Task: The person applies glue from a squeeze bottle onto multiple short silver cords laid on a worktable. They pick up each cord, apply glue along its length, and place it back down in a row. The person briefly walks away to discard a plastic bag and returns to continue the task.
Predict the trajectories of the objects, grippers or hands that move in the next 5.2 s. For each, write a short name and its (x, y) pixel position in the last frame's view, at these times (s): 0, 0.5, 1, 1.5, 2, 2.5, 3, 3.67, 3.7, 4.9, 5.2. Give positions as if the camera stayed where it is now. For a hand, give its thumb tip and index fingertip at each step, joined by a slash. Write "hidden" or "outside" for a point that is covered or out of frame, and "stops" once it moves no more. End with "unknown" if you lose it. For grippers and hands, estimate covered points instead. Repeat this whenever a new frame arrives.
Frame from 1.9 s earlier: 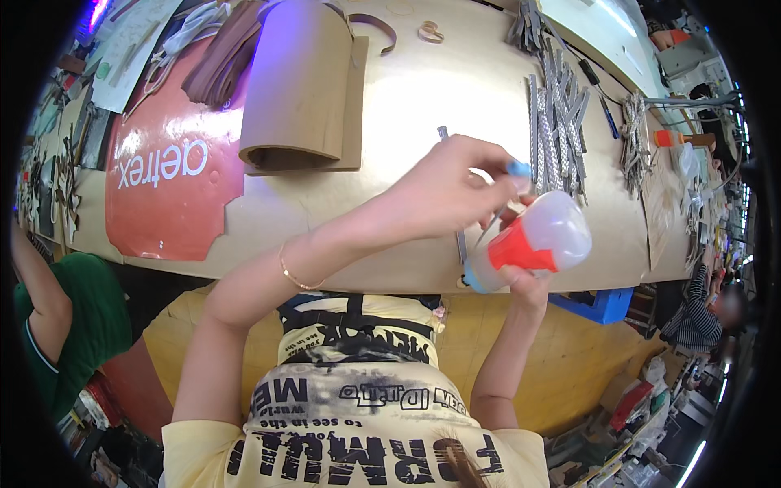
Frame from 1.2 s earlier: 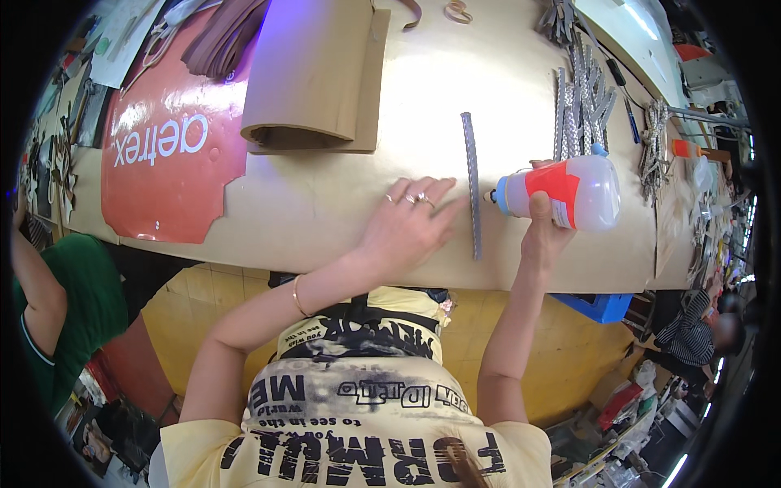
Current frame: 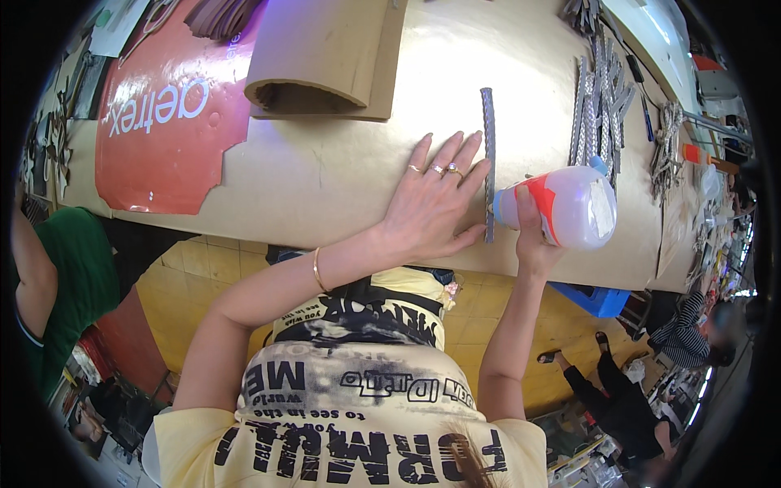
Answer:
glue squeeze bottle with red label: (556, 207) (555, 234) (572, 222) (555, 228) (586, 271) (568, 234) (579, 226) (583, 238) (584, 239) (574, 125) (597, 122)
short silver braided cord: (491, 165) (490, 165) (490, 165) (486, 165) (483, 166) (504, 71) (528, 59) (510, 54) (510, 54) (509, 51) (491, 17)
short silver braided cord: hidden hidden hidden hidden hidden (563, 107) (563, 107) (560, 109) (560, 109) (564, 79) (564, 79)
right hand: (512, 191)/(539, 179) (519, 217)/(561, 199) (546, 196)/(591, 190) (516, 210)/(549, 192) (591, 271)/(593, 244) (523, 213)/(552, 197) (539, 202)/(582, 194) (557, 199)/(596, 199) (552, 201)/(597, 200) (578, 118)/(567, 97) (601, 110)/(591, 95)

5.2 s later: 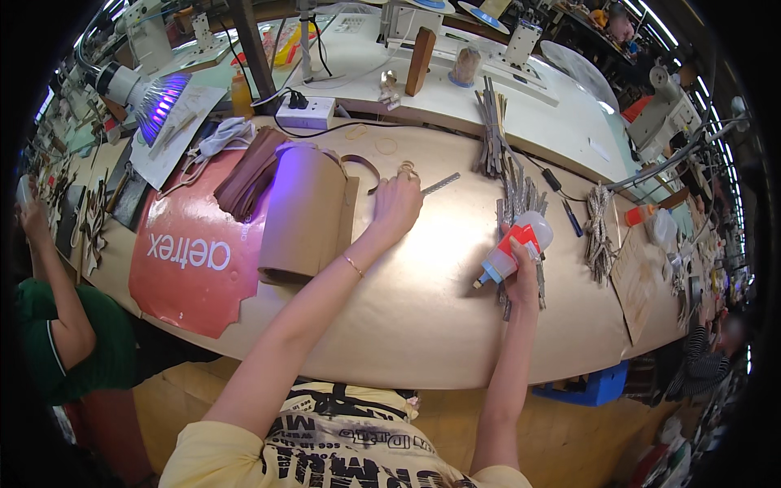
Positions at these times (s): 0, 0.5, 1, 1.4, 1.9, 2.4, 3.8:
glue squeeze bottle with red label: (515, 248) (549, 314) (550, 343) (488, 302) (503, 260) (492, 242) (471, 289)
short silver braided cord: (479, 225) (479, 225) (481, 265) (424, 305) (422, 312) stops
coiled tan rubber band: (406, 168) (409, 154) (411, 141) stops
left hand: (422, 191)/(414, 189) (420, 147)/(410, 148) (473, 320)/(482, 289) (411, 364)/(419, 334) (424, 327)/(433, 298) (426, 326)/(434, 297) (391, 376)/(398, 356)
right hand: (511, 238)/(511, 225) (555, 319)/(547, 290) (557, 349)/(549, 322) (481, 301)/(480, 279) (482, 248)/(498, 244) (467, 232)/(484, 227) (444, 282)/(462, 272)

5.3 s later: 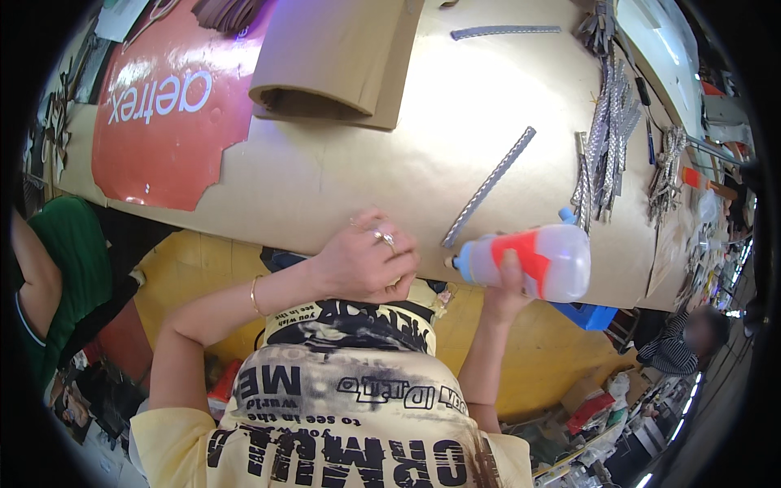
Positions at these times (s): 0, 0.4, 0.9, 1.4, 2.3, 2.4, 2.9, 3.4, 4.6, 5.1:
glue squeeze bottle with red label: (525, 261) (572, 270) (581, 265) (588, 280) (610, 186) (608, 180) (594, 168) (575, 173) (485, 189) (512, 192)
short silver braided cord: (489, 185) (496, 166) (514, 80) (519, 44) stops
short silver braided cord: hidden (581, 188) (581, 188) (581, 188) (471, 165) (472, 165) (467, 166) (457, 168) (404, 181) (459, 165)
left hand: (415, 278)/(422, 248) (479, 191)/(508, 144) (500, 81)/(531, 54) (569, 122)/(586, 123) (407, 214)/(417, 175) (406, 222)/(419, 182) (402, 224)/(415, 181) (401, 224)/(413, 183) (382, 230)/(387, 193) (346, 208)/(345, 179)
right hand: (507, 249)/(540, 230) (583, 272)/(577, 242) (592, 268)/(586, 240) (599, 284)/(594, 258) (597, 157)/(612, 164) (595, 148)/(610, 156) (580, 140)/(595, 146) (552, 144)/(572, 149) (429, 166)/(460, 152) (500, 174)/(517, 163)

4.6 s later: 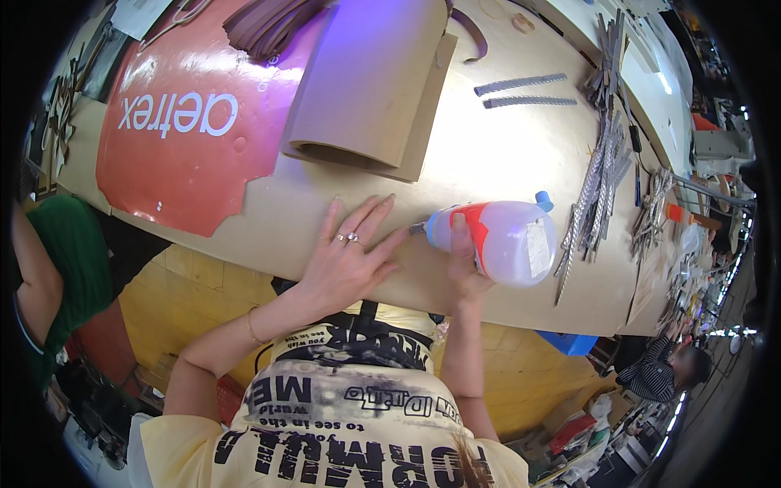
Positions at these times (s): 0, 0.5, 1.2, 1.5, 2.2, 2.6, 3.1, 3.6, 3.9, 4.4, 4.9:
glue squeeze bottle with red label: (492, 240) (513, 243) (570, 242) (543, 228) (485, 245) (580, 315) (580, 317) (576, 344) (581, 349) (588, 293) (599, 213)
short silver braided cord: (419, 227) (470, 216) (487, 214) (468, 219) (471, 210) (483, 213) (546, 75) (520, 56) stops
short silver braided cord: hidden hidden hidden hidden (569, 253) (569, 253) (569, 253) (569, 253) (570, 261) (493, 193) (484, 192)
left hand: (392, 267)/(399, 234) (364, 248)/(366, 223) (423, 239)/(429, 212) (396, 243)/(398, 221) (401, 244)/(404, 220) (449, 229)/(449, 213) (521, 76)/(518, 68) (552, 126)/(567, 114) (561, 239)/(567, 236) (449, 203)/(460, 183) (453, 250)/(473, 202)
right hand: (444, 217)/(473, 206) (507, 229)/(519, 215) (568, 218)/(577, 217) (520, 200)/(546, 199) (451, 226)/(461, 215) (596, 316)/(593, 298) (596, 321)/(592, 303) (591, 351)/(588, 334) (592, 356)/(592, 337) (598, 291)/(595, 275) (590, 185)/(602, 194)

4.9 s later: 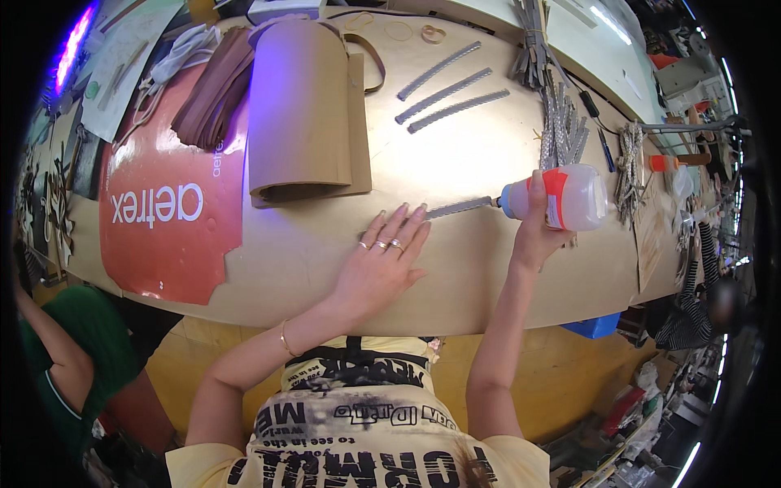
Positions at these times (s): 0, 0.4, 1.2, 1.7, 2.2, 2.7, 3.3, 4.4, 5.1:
glue squeeze bottle with red label: (555, 198) (555, 196) (537, 203) (508, 206) (472, 213) (434, 220) (436, 222) (453, 216) (548, 262)
short silver braided cord: (430, 213) (423, 218) (422, 217) (405, 222) (395, 224) (372, 230) hidden (384, 229) (429, 212)
left hand: (420, 273)/(425, 224) (472, 269)/(472, 219) (416, 280)/(412, 227) (373, 282)/(357, 230) (375, 281)/(358, 230) (377, 283)/(358, 232) (349, 271)/(332, 231) (364, 248)/(362, 227) (398, 239)/(396, 214)
right hand: (535, 173)/(557, 176) (537, 171)/(558, 172) (516, 180)/(536, 179) (478, 186)/(500, 181) (429, 200)/(461, 183) (381, 217)/(443, 180) (412, 204)/(427, 193) (410, 200)/(430, 197) (570, 262)/(558, 243)

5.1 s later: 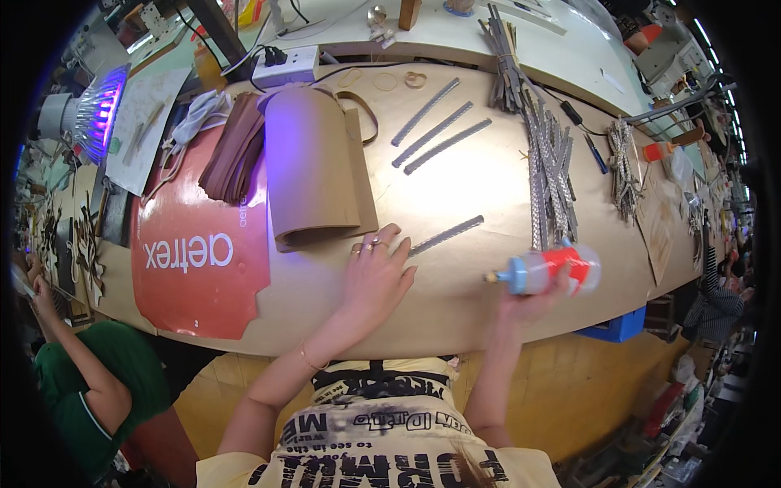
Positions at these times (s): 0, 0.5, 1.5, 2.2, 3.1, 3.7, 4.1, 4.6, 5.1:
glue squeeze bottle with red label: (549, 271) (583, 302) (605, 311) (606, 311) (548, 226) (527, 241) (508, 249) (469, 263) (445, 271)
short silver braided cord: (431, 242) (435, 244) (461, 166) stops
short silver braided cord: hidden (542, 241) (542, 241) (482, 254) (443, 264) (442, 266) (433, 268) (409, 278) (393, 284)
left hand: (408, 269)/(404, 247) (419, 253)/(415, 251) (521, 195)/(538, 186) (470, 261)/(473, 247) (474, 315)/(467, 266) (458, 317)/(454, 270) (402, 329)/(388, 283) (405, 329)/(391, 282) (378, 323)/(363, 286)
right hand: (568, 266)/(556, 251) (602, 301)/(597, 287) (621, 310)/(613, 296) (619, 306)/(614, 293) (529, 209)/(545, 207) (503, 227)/(524, 219) (477, 239)/(499, 227) (429, 260)/(478, 229) (401, 270)/(445, 235)

